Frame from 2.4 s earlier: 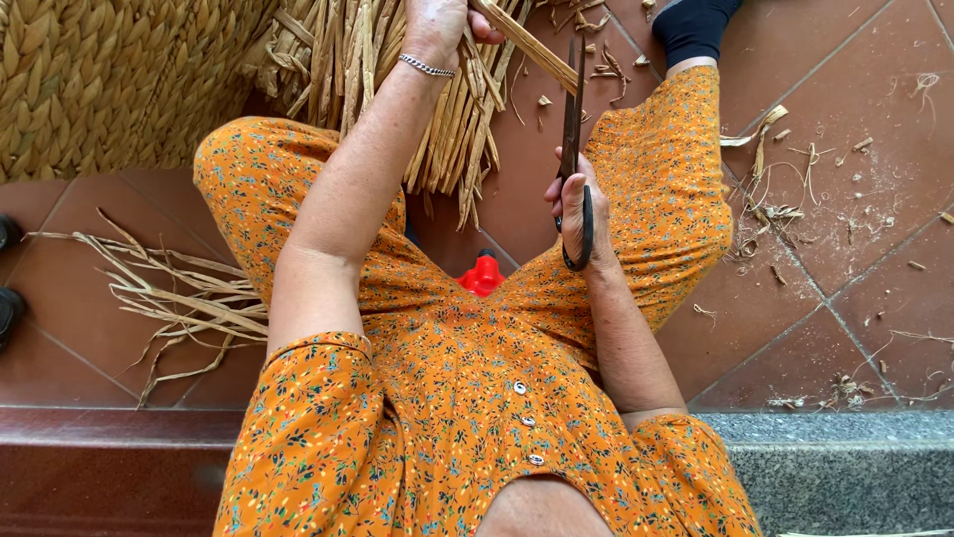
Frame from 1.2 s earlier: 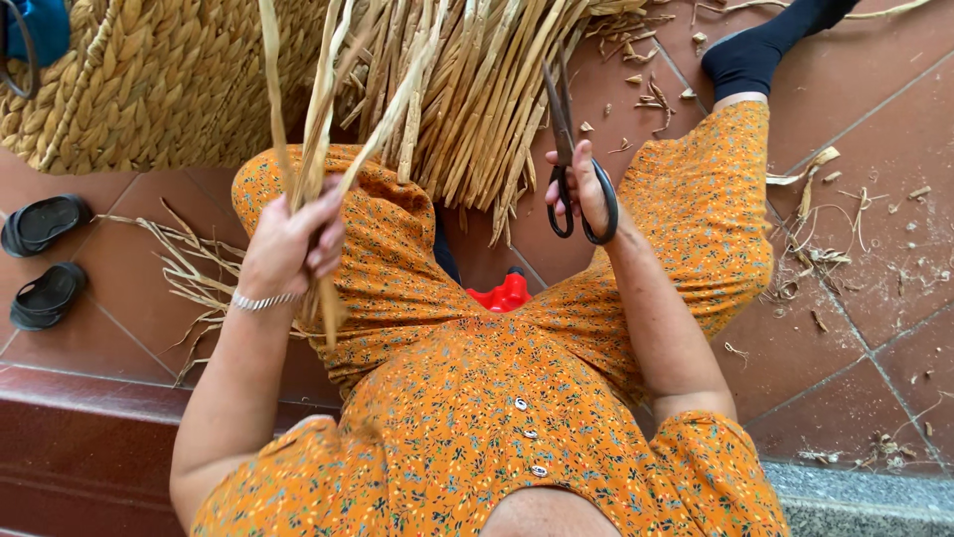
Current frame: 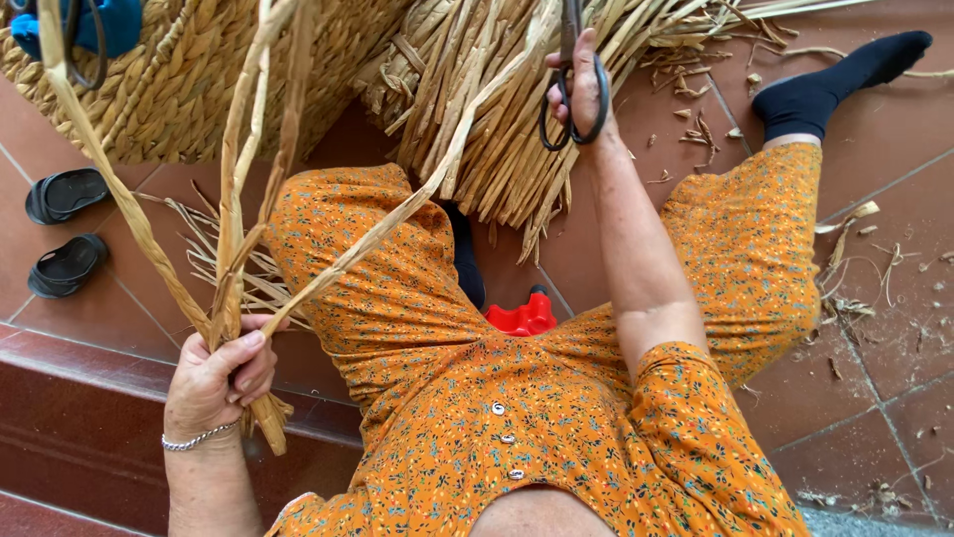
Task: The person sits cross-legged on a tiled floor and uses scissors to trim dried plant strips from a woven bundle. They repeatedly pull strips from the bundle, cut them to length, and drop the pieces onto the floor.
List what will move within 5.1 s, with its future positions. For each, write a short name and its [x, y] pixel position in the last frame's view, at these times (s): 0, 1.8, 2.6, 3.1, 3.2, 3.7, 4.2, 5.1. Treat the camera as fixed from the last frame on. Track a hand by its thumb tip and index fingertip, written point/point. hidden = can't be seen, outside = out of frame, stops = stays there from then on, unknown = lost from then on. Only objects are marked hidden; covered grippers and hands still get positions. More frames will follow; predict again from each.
large black-handled scissors: [571, 52] [644, 235] [662, 240] [647, 215] [638, 205] [598, 160] [612, 149] [676, 130]
bunch of long dried plant strips: [238, 209] hidden [604, 86] [462, 90] [432, 114] [320, 175] [323, 181] [350, 173]
right hand: [595, 38]/[551, 64] [656, 251]/[630, 217] [671, 250]/[639, 237] [672, 222]/[624, 213] [663, 209]/[615, 207] [628, 156]/[578, 163] [633, 136]/[594, 156] [720, 125]/[648, 129]

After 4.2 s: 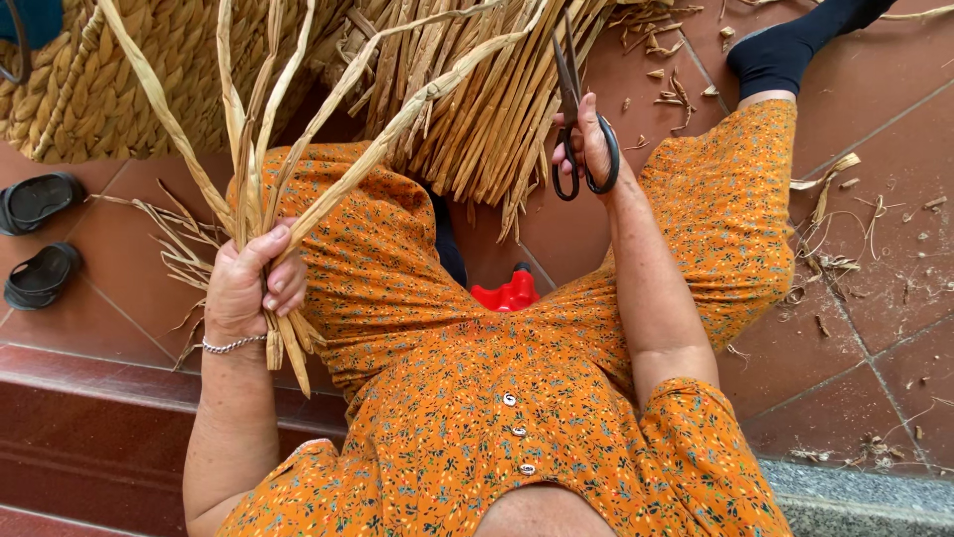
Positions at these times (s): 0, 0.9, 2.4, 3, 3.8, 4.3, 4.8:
large black-handled scissors: [574, 112] [636, 86] [682, 125] [722, 36] outside outside outside
bunch of long dried plant strips: [261, 164] [289, 153] [291, 310] [335, 266] hidden hidden hidden
left hand: [277, 231]/[296, 225] [291, 247]/[309, 241] [240, 302]/[250, 303] [336, 260]/[332, 272] unknown
right hand: [592, 95]/[557, 121] [679, 76]/[608, 87] [709, 86]/[660, 118] outside/[695, 25] outside outside outside

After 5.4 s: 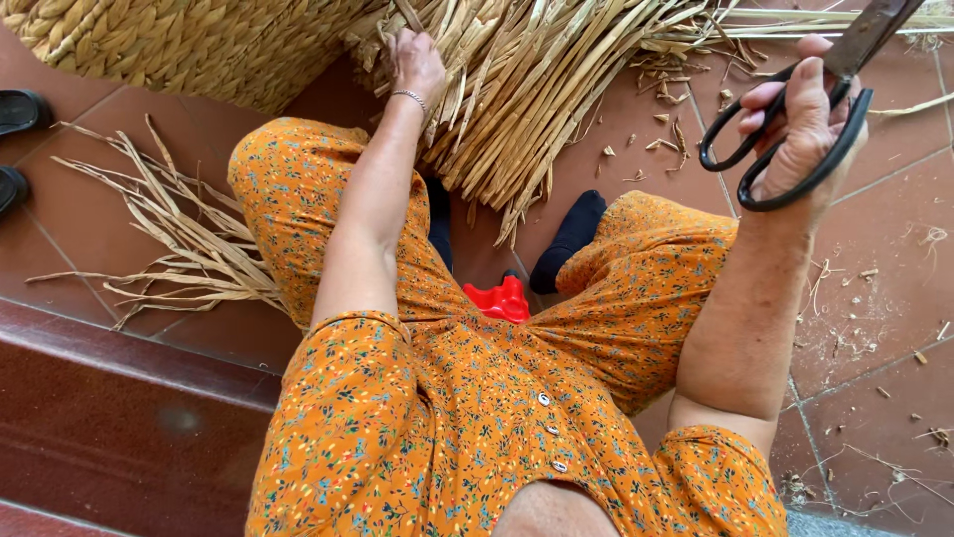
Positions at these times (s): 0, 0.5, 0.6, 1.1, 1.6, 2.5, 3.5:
large black-handled scissors: [820, 87] [709, 78] [702, 86] [757, 91] [771, 92] [723, 139] [784, 114]
small bunch of dried plant strips: [407, 18] [569, 10] [622, 8] outside outside outside outside
right hand: [812, 66]/[805, 52] [677, 71]/[692, 52] [664, 83]/[683, 59] [700, 102]/[733, 65] [704, 93]/[756, 56] [747, 159]/[710, 118] [747, 100]/[765, 85]

